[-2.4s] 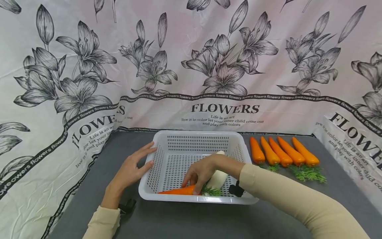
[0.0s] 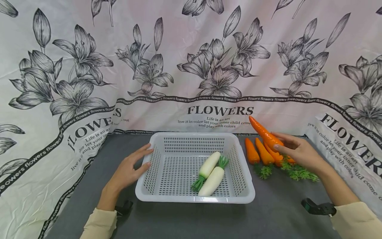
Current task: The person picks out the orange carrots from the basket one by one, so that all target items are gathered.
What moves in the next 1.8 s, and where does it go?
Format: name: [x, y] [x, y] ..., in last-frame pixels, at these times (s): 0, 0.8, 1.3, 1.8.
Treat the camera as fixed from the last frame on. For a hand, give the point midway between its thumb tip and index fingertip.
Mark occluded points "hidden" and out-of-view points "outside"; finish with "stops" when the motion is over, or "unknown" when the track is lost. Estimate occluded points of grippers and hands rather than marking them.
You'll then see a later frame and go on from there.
orange carrot with green leaves: [267, 136] [309, 141] [314, 148] hidden
right hand: [275, 140] [313, 145] [319, 150] unknown

